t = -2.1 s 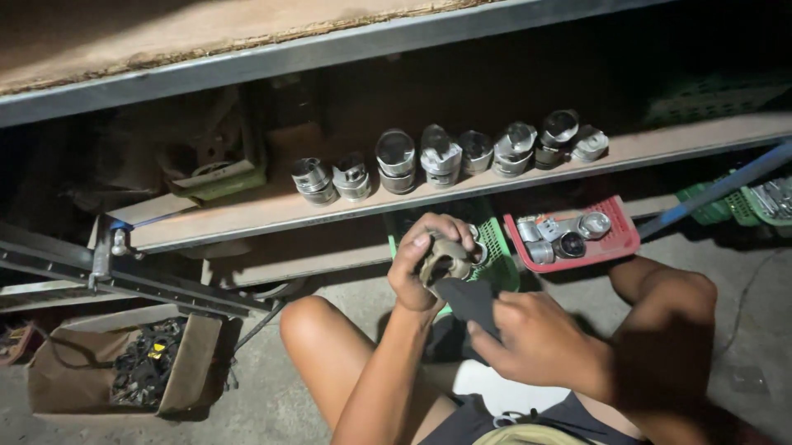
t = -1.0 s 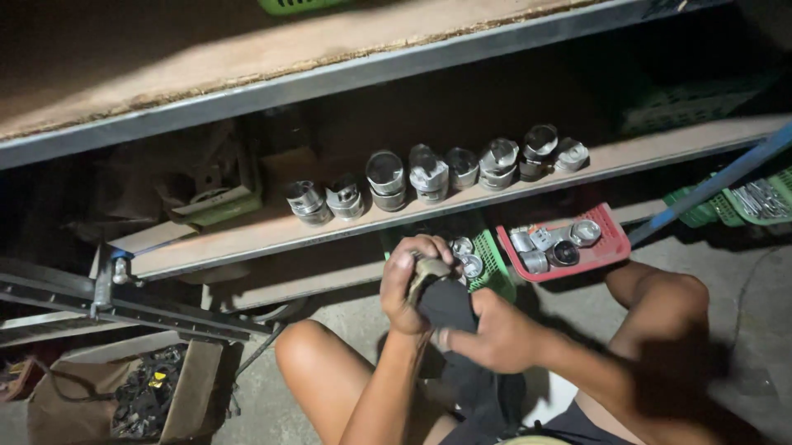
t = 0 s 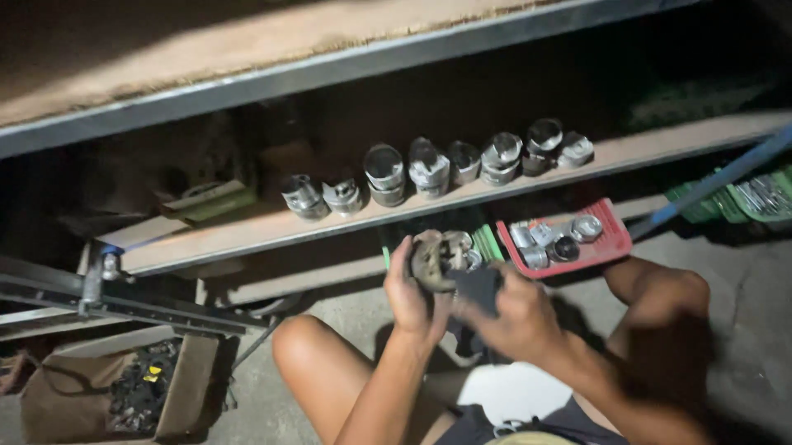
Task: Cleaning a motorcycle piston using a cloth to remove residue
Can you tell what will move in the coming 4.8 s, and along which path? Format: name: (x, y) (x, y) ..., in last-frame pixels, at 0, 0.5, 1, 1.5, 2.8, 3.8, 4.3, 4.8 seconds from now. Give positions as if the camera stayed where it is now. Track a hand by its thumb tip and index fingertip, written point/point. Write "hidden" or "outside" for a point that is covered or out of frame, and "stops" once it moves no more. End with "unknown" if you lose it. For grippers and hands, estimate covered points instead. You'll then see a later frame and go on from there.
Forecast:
stained metal piston: (436, 263) (478, 256) (493, 259) (497, 263) (489, 263) (475, 277) (479, 278) (484, 272)
dark grey cloth: (478, 307) (505, 335) (517, 338) (520, 340) (548, 296) (533, 283) stops
left hand: (401, 241)/(430, 236) (470, 273)/(458, 224) (481, 291)/(469, 233) (487, 298)/(471, 236) (484, 296)/(471, 238) (509, 314)/(470, 245) (511, 310)/(471, 249) (515, 297)/(476, 244)
right hand: (455, 302)/(488, 299) (518, 245)/(499, 273) (529, 253)/(496, 255) (532, 262)/(501, 267) (523, 298)/(537, 268) (529, 304)/(558, 289) (517, 310)/(539, 280) (502, 292)/(511, 285)

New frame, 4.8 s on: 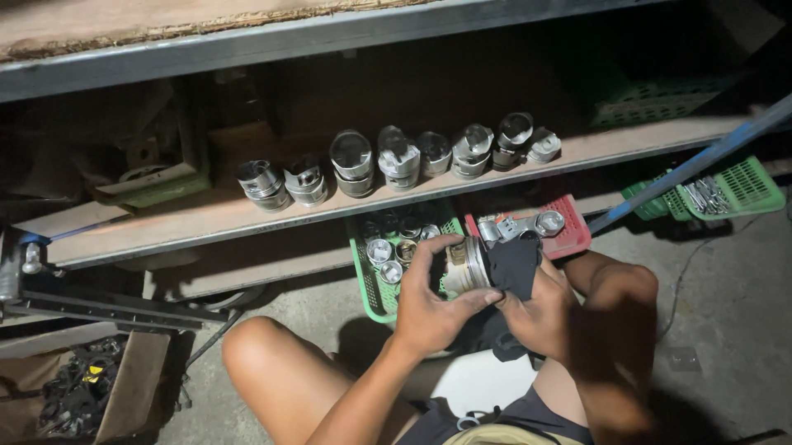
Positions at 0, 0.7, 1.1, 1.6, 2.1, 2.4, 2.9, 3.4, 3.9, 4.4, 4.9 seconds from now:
stained metal piston: (467, 268) (469, 267) (473, 271) (467, 272) (466, 277) (482, 290) (464, 277) (443, 304) (452, 288) (435, 291) (441, 284)
dark grey cloth: (510, 284) (506, 284) (508, 296) (500, 313) (502, 326) (507, 338) (539, 305) (519, 336) (497, 319) (482, 321) (487, 342)
left hand: (498, 295)/(460, 239) (498, 296)/(463, 237) (501, 300)/(471, 241) (484, 309)/(463, 239) (493, 308)/(443, 229) (495, 318)/(454, 244) (473, 320)/(465, 240) (406, 320)/(449, 257) (414, 289)/(466, 244) (413, 256)/(460, 268) (422, 250)/(461, 270)
right hand: (484, 289)/(493, 282) (480, 287)/(492, 281) (474, 296)/(476, 286) (508, 305)/(493, 296) (509, 294)/(492, 280) (527, 293)/(545, 303) (549, 307)/(569, 320) (512, 364)/(569, 325) (508, 340)/(509, 289) (478, 332)/(492, 322) (483, 333)/(480, 336)

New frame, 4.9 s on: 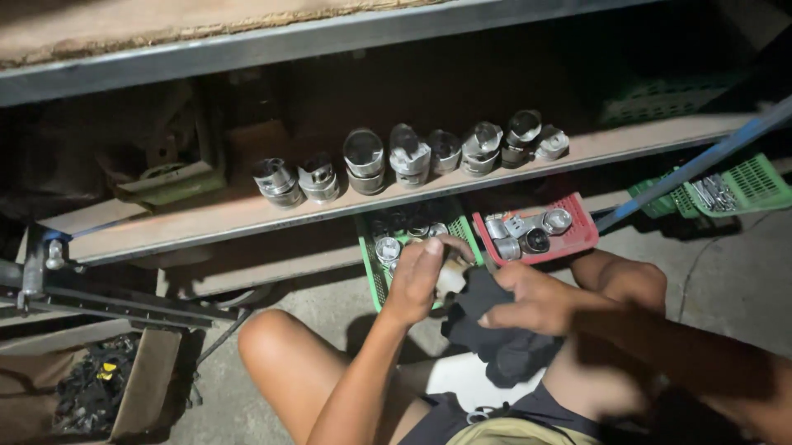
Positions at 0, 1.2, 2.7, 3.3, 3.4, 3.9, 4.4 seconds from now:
stained metal piston: (452, 274) (442, 273) (482, 249) (494, 254) (494, 248) (473, 248) (482, 240)
dark grey cloth: (497, 331) (476, 296) (511, 304) (511, 303) (507, 302) (500, 280) (488, 303)
left hand: (434, 241)/(472, 261) (408, 230)/(465, 252) (495, 291)/(475, 216) (495, 279)/(493, 223) (492, 272)/(491, 222) (466, 240)/(470, 217) (463, 235)/(444, 218)
right hand: (493, 322)/(490, 326) (474, 302)/(482, 295) (504, 252)/(508, 286) (506, 248)/(515, 295) (510, 242)/(514, 290) (478, 280)/(488, 279) (494, 241)/(492, 266)

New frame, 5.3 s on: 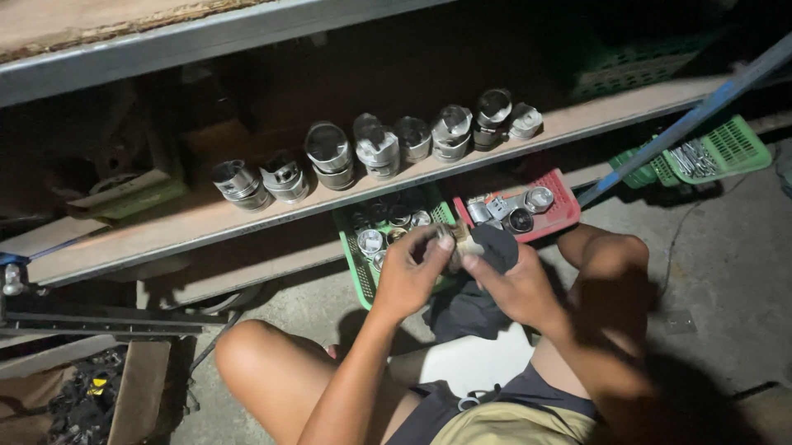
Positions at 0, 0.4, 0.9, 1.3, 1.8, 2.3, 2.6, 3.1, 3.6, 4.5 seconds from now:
stained metal piston: (455, 247) (458, 252) (462, 245) (441, 249) (426, 261) (440, 275) (442, 269) (447, 274) (430, 272) (416, 261)
dark grey cloth: (473, 297) (485, 303) (481, 315) (459, 333) (496, 296) (483, 276) (486, 276) (490, 277) (481, 287) (483, 292)
left hand: (449, 244)/(449, 237) (458, 254)/(448, 232) (459, 269)/(449, 237) (453, 284)/(437, 224) (455, 305)/(424, 225) (474, 326)/(436, 242) (470, 326)/(436, 241) (484, 326)/(439, 243) (450, 292)/(426, 241) (454, 294)/(400, 233)
right hand: (461, 254)/(475, 283) (472, 263)/(492, 298) (486, 244)/(494, 296) (488, 255)/(473, 272) (507, 293)/(522, 292) (468, 307)/(462, 255) (472, 306)/(465, 255) (479, 301)/(465, 274) (473, 299)/(463, 275) (469, 307)/(461, 275)

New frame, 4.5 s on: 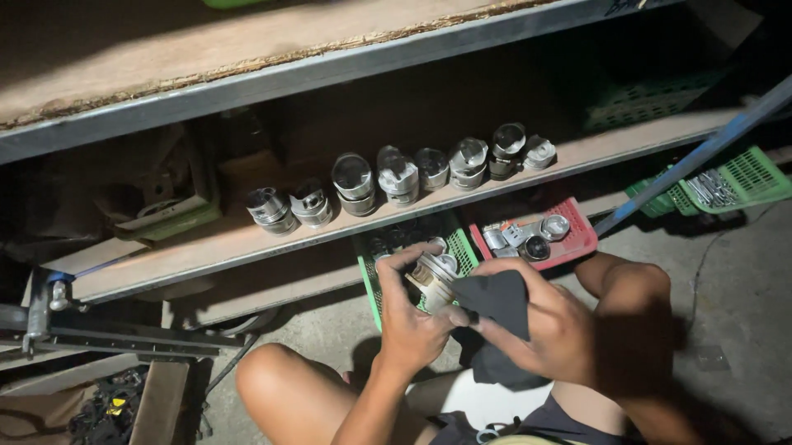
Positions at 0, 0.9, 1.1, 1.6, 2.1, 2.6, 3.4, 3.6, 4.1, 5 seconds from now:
stained metal piston: (433, 281) (445, 291) (445, 290) (424, 285) (411, 278) (429, 286) (410, 276) (417, 278) (429, 284) (439, 283)
dark grey cloth: (497, 311) (488, 302) (488, 299) (494, 306) (519, 316) (477, 325) (526, 316) (552, 313) (494, 328) (485, 328)
left hand: (469, 314)/(418, 254) (477, 311)/(442, 269) (472, 301)/(439, 265) (467, 329)/(410, 258) (426, 301)/(402, 249) (456, 305)/(414, 249) (377, 282)/(406, 237) (392, 283)/(412, 238) (440, 311)/(412, 257) (453, 314)/(426, 261)
right hand: (485, 327)/(476, 295) (482, 321)/(485, 285) (480, 319)/(482, 290) (485, 292)/(483, 288) (540, 321)/(561, 308) (457, 306)/(463, 285) (540, 333)/(549, 277) (525, 332)/(539, 280) (490, 327)/(492, 287) (485, 325)/(479, 286)

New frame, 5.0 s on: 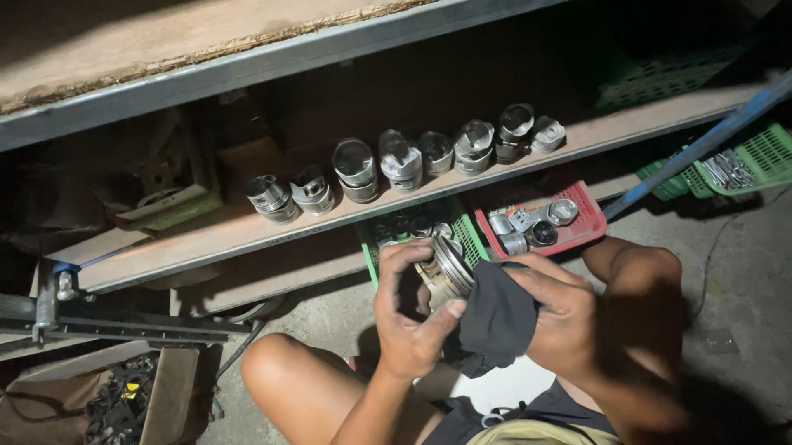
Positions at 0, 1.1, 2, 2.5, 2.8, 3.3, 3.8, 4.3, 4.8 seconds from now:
stained metal piston: (444, 272) (440, 271) (451, 281) (444, 264) (446, 266) (451, 276) (446, 266) (427, 254) (419, 251)
dark grey cloth: (493, 318) (493, 317) (489, 320) (481, 309) (483, 297) (479, 300) (494, 292) (468, 314) (462, 324)
left hand: (460, 304)/(431, 250) (448, 291)/(428, 264) (467, 306)/(448, 271) (448, 283)/(441, 244) (451, 280)/(447, 244) (430, 271)/(457, 261) (420, 257)/(447, 248) (411, 251)/(423, 245) (440, 253)/(415, 232)
right hand: (492, 315)/(486, 275) (485, 327)/(480, 270) (491, 322)/(492, 299) (479, 300)/(488, 270) (472, 299)/(482, 251) (476, 286)/(477, 255) (485, 269)/(494, 254) (488, 312)/(478, 299) (487, 327)/(478, 325)

